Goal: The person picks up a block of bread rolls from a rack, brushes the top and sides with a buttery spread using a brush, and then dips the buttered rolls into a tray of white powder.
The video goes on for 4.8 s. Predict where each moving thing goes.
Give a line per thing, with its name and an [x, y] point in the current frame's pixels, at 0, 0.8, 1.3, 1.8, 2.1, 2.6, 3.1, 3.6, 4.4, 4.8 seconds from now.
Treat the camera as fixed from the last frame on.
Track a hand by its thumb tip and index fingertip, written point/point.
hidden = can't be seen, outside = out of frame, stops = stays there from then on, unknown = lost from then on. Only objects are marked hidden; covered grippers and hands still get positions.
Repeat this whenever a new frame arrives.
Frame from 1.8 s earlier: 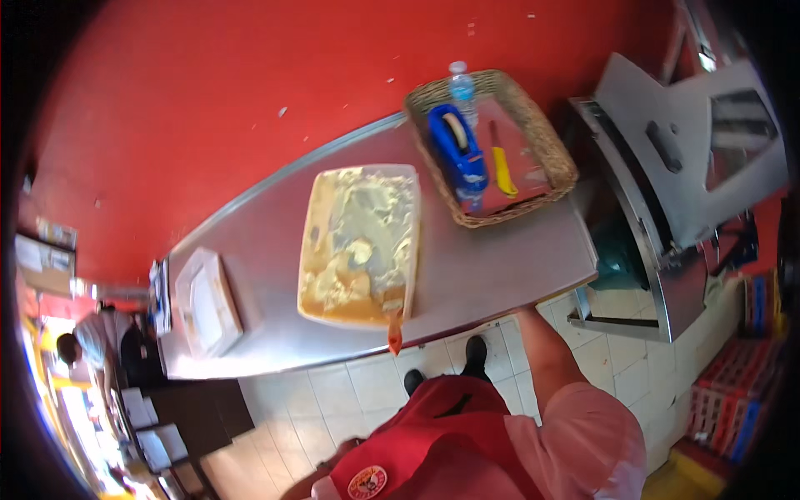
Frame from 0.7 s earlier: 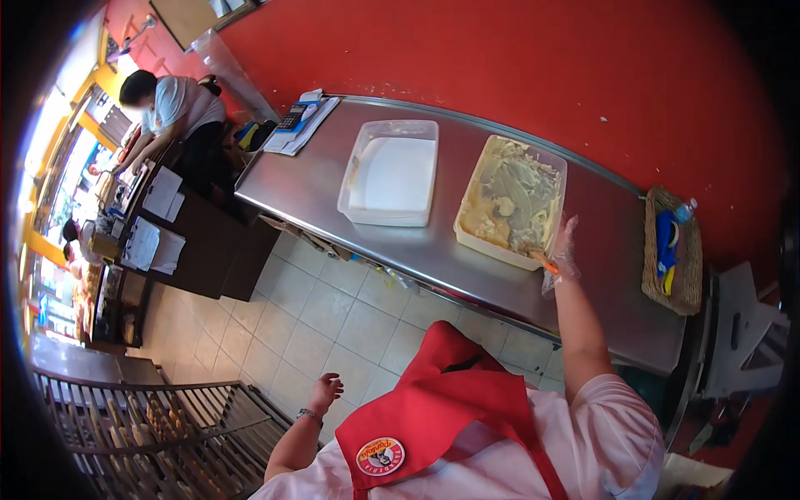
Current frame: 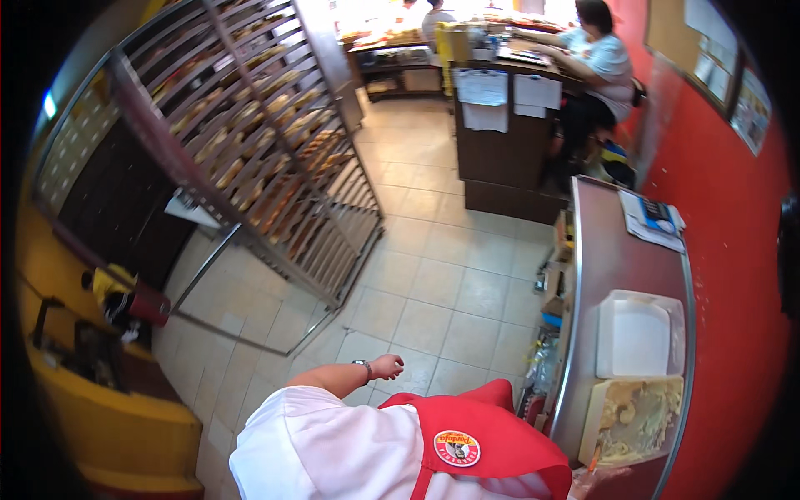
baking tray of bread rolls: hidden [239, 214] [239, 214] [239, 214] [239, 214] [239, 214] [259, 219] [236, 239] [144, 349] [136, 417]
left hand: [402, 370]/[402, 367] [81, 387]/[96, 394] [69, 367]/[64, 365] [69, 352]/[69, 347] [70, 307]/[71, 303] [86, 271]/[86, 264] [146, 222]/[146, 217] [176, 321]/[178, 322] [144, 351]/[143, 350] [143, 401]/[141, 402]
right hand: [611, 441]/[618, 442] [225, 304]/[228, 294] [173, 356]/[175, 353] [175, 293]/[181, 288] [187, 289]/[196, 290] [207, 278]/[216, 281] [268, 227]/[267, 225] [239, 264]/[246, 259] [161, 378]/[168, 376] [159, 439]/[169, 442]

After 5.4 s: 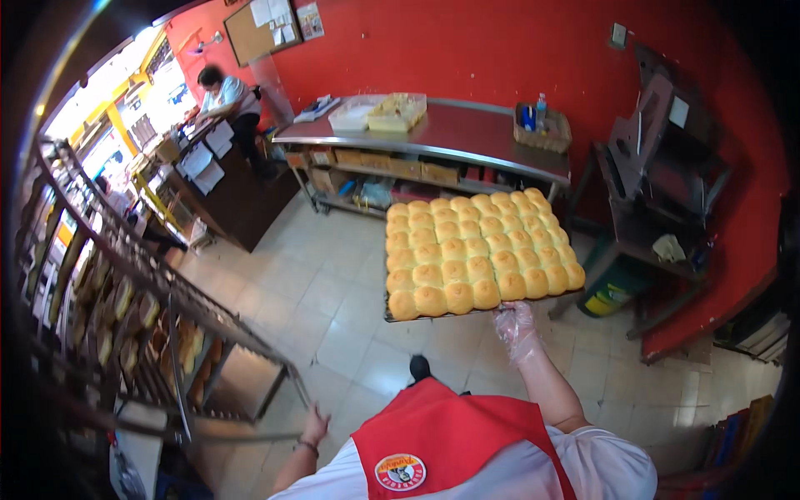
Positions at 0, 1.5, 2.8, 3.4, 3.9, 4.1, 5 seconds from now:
orange-handled brush: hidden [408, 112] [408, 112] [408, 112] [406, 114] [410, 110] [400, 97]
baking tray of bread rolls: [479, 254] [459, 133] stops
block of six bread rolls: hidden [489, 150] [495, 143] [493, 119] [492, 101] [490, 109] [485, 112]
left hand: [328, 415]/[315, 399] [352, 153]/[353, 154] [381, 139]/[383, 139] [387, 127]/[390, 119] [410, 124]/[413, 117] [416, 116]/[414, 113] [405, 101]/[402, 100]
right hand: [506, 301]/[506, 286] [495, 143]/[495, 151] [507, 142]/[501, 135] [500, 117]/[498, 113] [483, 99]/[490, 94] [483, 106]/[490, 99] [481, 111]/[485, 102]

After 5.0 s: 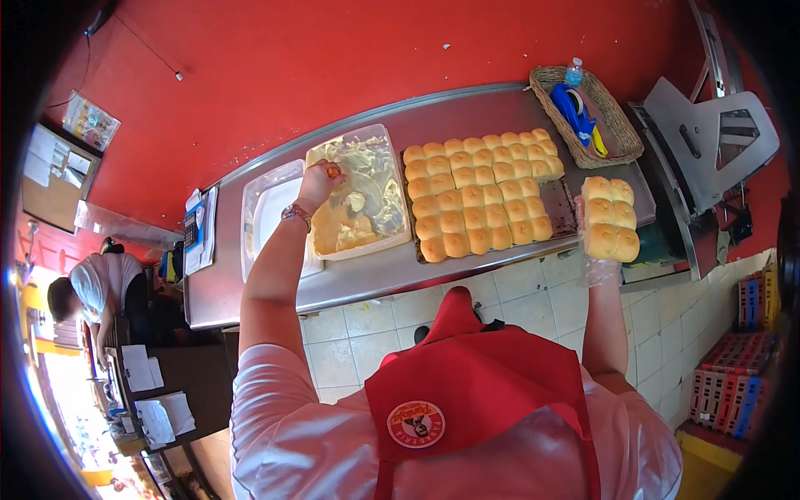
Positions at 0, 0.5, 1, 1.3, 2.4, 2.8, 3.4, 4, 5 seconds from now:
orange-handled brush: [332, 174] [324, 172] [338, 159] [331, 160] [307, 188] [342, 207] [300, 185] [273, 163] [340, 221]
block of six bread rolls: [610, 219] [605, 221] [599, 217] [603, 219] [470, 161] [442, 140] [401, 159] [342, 170] [356, 143]
left hand: [346, 176]/[337, 173] [338, 175]/[338, 171] [356, 172]/[343, 160] [349, 166]/[336, 164] [324, 183]/[313, 185] [350, 212]/[340, 208] [296, 160]/[298, 172] [287, 152]/[282, 160] [348, 225]/[347, 222]
right hand: [585, 199]/[596, 181] [627, 208]/[615, 194] [635, 218]/[616, 186] [639, 220]/[622, 186] [436, 153]/[444, 136] [408, 138]/[409, 127] [409, 128]/[406, 127] [365, 140]/[331, 141] [373, 123]/[367, 135]

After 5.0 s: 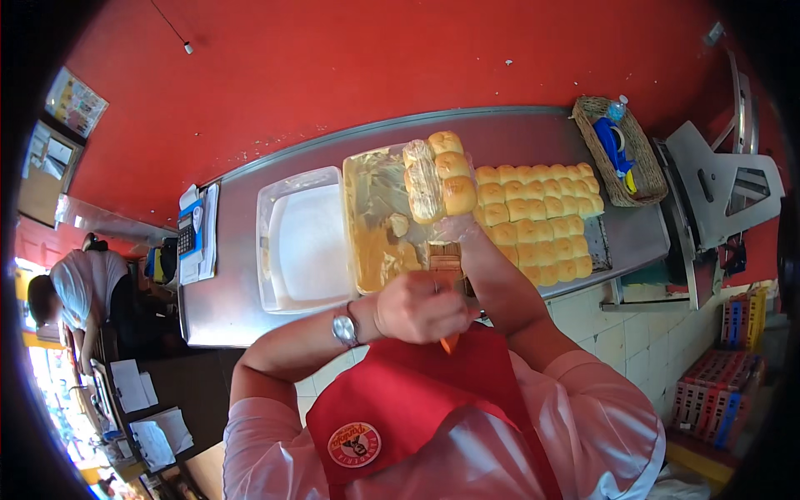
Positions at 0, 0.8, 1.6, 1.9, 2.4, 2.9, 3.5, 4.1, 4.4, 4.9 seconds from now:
orange-handled brush: [445, 287] [373, 130] [430, 266] [350, 177] [352, 204] [413, 262] [385, 234] [423, 293] [323, 160] [307, 170]
block of six bread rolls: [439, 177] [443, 192] [451, 195] [448, 202] [448, 199] [455, 197] [470, 194] [432, 209] [418, 223] [411, 217]
left hand: [442, 285]/[444, 284] [377, 99]/[370, 117] [441, 253]/[429, 257] [338, 155]/[339, 176] [348, 191]/[347, 204] [424, 267]/[400, 268] [393, 235]/[380, 231] [440, 291]/[423, 295] [330, 141]/[326, 150] [287, 151]/[295, 166]
right hand: [464, 158]/[452, 170] [464, 154]/[428, 149] [479, 169]/[448, 159] [466, 171]/[434, 160] [486, 170]/[442, 157] [466, 167]/[438, 160] [483, 168]/[455, 168] [439, 200]/[418, 197] [425, 194]/[399, 194] [414, 187]/[393, 184]

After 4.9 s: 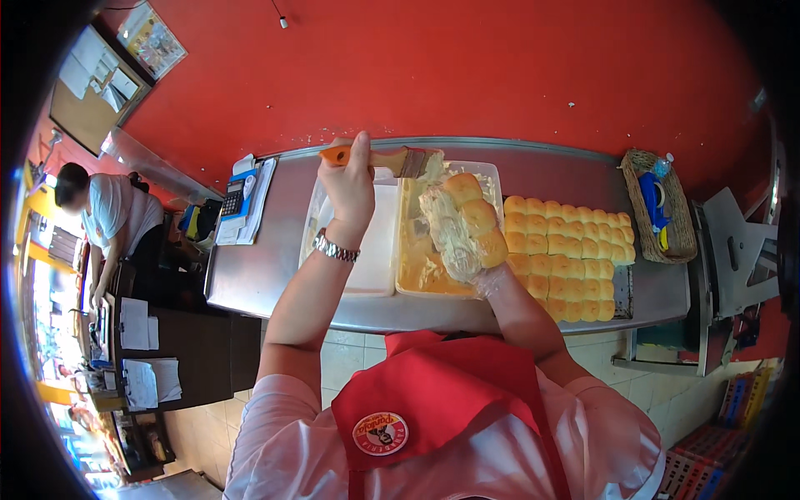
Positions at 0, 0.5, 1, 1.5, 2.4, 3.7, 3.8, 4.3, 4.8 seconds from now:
orange-handled brush: [382, 160] [441, 285] [453, 315] [452, 302] [446, 241] [397, 197] [440, 195] [404, 137] [386, 153]
block of six bread rolls: [462, 226] [461, 220] [454, 220] [471, 207] [470, 209] [482, 222] [479, 215] [463, 212] [465, 220]
left hand: [368, 139]/[371, 154] [445, 270]/[425, 271] [459, 320]/[453, 317] [460, 299]/[446, 296] [456, 242]/[447, 244] [397, 170]/[397, 182] [435, 193]/[432, 201] [416, 125]/[411, 136] [384, 128]/[381, 139]
right hand: [472, 199]/[452, 193] [474, 194]/[452, 187] [470, 195]/[440, 193] [478, 183]/[463, 166] [476, 185]/[456, 175] [503, 201]/[482, 192] [493, 194]/[471, 186] [472, 188]/[453, 177] [476, 194]/[450, 185]

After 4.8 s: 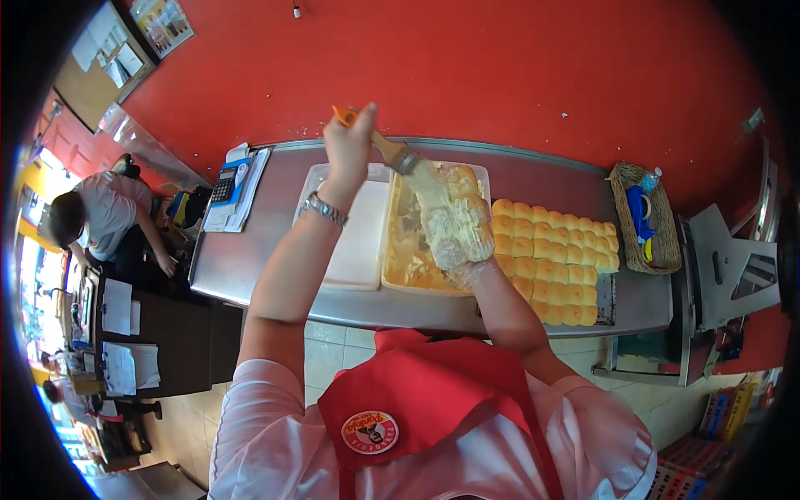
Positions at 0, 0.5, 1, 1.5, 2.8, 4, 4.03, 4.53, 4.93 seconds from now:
orange-handled brush: [384, 146] [393, 209] [395, 208] [479, 258] [405, 135] [468, 271] [468, 270] [472, 270] [454, 224]
block of six bread rolls: [455, 216] [501, 185] [511, 214] [474, 197] [465, 194] [479, 196] [478, 194] [479, 172] [481, 162]
left hand: [383, 122]/[380, 132] [412, 205]/[397, 209] [410, 200]/[402, 206] [476, 252]/[473, 252] [416, 123]/[405, 134] [480, 263]/[473, 264] [479, 261]/[472, 261] [477, 261]/[463, 266] [465, 233]/[456, 238]
right hand: [467, 192]/[442, 182] [531, 176]/[503, 161] [536, 200]/[515, 187] [479, 175]/[467, 172] [480, 175]/[468, 172] [530, 191]/[498, 167] [529, 188]/[498, 164] [515, 161]/[485, 148] [511, 144]/[484, 136]

